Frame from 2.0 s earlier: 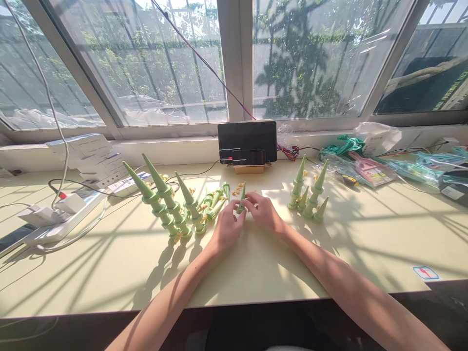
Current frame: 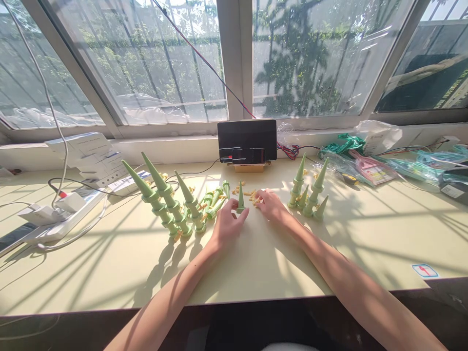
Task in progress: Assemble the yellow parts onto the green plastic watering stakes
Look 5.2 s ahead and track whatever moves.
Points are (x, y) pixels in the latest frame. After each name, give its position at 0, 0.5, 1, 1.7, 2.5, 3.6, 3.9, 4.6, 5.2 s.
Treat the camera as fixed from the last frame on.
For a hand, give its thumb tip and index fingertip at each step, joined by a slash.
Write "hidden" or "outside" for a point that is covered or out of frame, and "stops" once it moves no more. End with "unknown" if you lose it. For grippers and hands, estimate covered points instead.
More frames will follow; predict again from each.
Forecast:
small yellow plastic valve: (255, 200) (256, 201) (255, 203) (251, 201) (247, 201) (247, 202) (246, 203) stops
right hand: (259, 203)/(255, 201) (259, 204)/(255, 196) (258, 209)/(257, 209) (252, 204)/(252, 203) (248, 199)/(249, 201) (247, 202)/(250, 204) (248, 203)/(252, 206) (244, 205)/(252, 210) (247, 205)/(252, 211)

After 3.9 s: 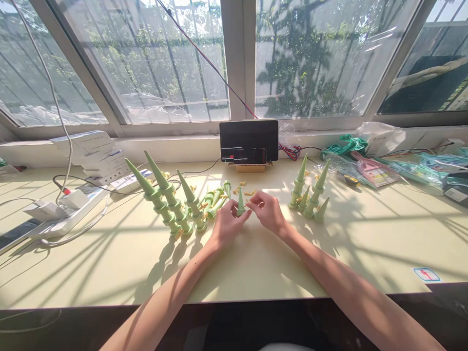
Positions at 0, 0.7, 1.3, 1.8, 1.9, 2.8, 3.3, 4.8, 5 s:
left hand: (250, 210)/(239, 213) (248, 211)/(237, 213) (250, 211)/(238, 214) (248, 206)/(245, 204) (247, 205)/(244, 203) stops

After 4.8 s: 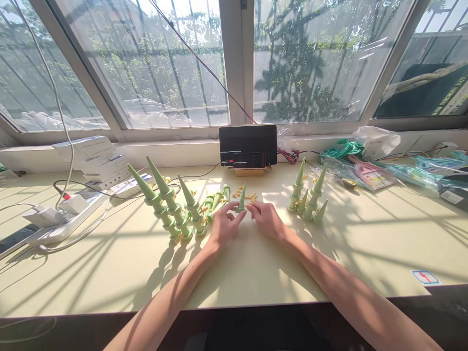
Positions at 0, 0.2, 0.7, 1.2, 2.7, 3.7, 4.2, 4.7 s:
left hand: (246, 211)/(242, 205) (247, 212)/(242, 205) (247, 213)/(244, 205) (249, 213)/(247, 203) (250, 217)/(246, 222) (248, 217)/(243, 224) (249, 217)/(248, 216) (249, 217)/(250, 212)

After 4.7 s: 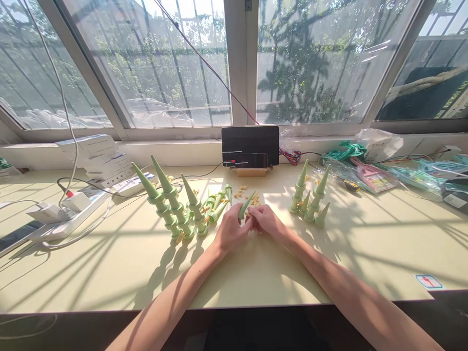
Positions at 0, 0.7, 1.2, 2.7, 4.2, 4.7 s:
right hand: (247, 209)/(249, 225) (248, 209)/(253, 227) (248, 209)/(256, 225) (247, 209)/(253, 227) (253, 207)/(250, 211) (251, 210)/(248, 211)

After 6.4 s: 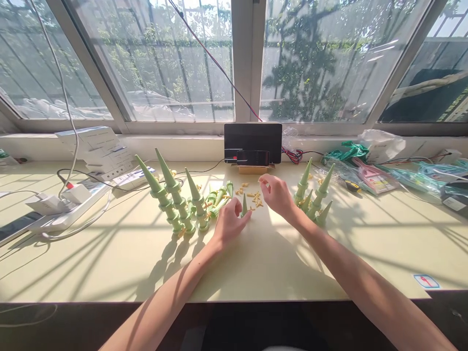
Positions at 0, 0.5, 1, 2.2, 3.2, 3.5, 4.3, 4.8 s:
small yellow plastic valve: hidden hidden (259, 203) (254, 201) (251, 207) stops
left hand: (249, 211)/(239, 214) (254, 218)/(242, 226) (256, 224)/(247, 231) (245, 212)/(241, 204) (245, 212)/(242, 218) (246, 212)/(242, 219) (247, 212)/(242, 220) (246, 206)/(241, 216)
right hand: (263, 184)/(258, 184) (266, 194)/(260, 192) (262, 201)/(257, 198) (255, 200)/(256, 207) (253, 208)/(258, 216) (253, 209)/(259, 217) (253, 208)/(260, 217) (250, 206)/(253, 214)

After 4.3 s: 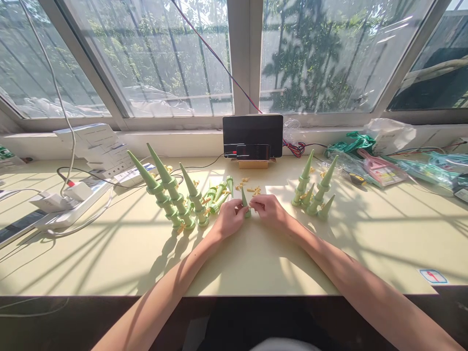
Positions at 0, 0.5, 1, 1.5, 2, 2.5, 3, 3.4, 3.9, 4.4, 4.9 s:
left hand: (247, 207)/(242, 215) (245, 201)/(241, 211) (246, 200)/(240, 211) (246, 201)/(241, 211) (246, 199)/(241, 211) (243, 199)/(242, 210) (243, 202)/(242, 201) (243, 201)/(242, 200) (265, 225)/(262, 232) (268, 232)/(259, 242) (267, 231)/(257, 240)
right hand: (253, 203)/(260, 212) (250, 201)/(253, 209) (251, 203)/(255, 209) (251, 203)/(255, 209) (250, 204)/(255, 210) (247, 206)/(252, 212) (249, 208)/(251, 212) (250, 207)/(254, 211) (258, 194)/(258, 200) (253, 188)/(247, 187) (241, 188)/(241, 189)

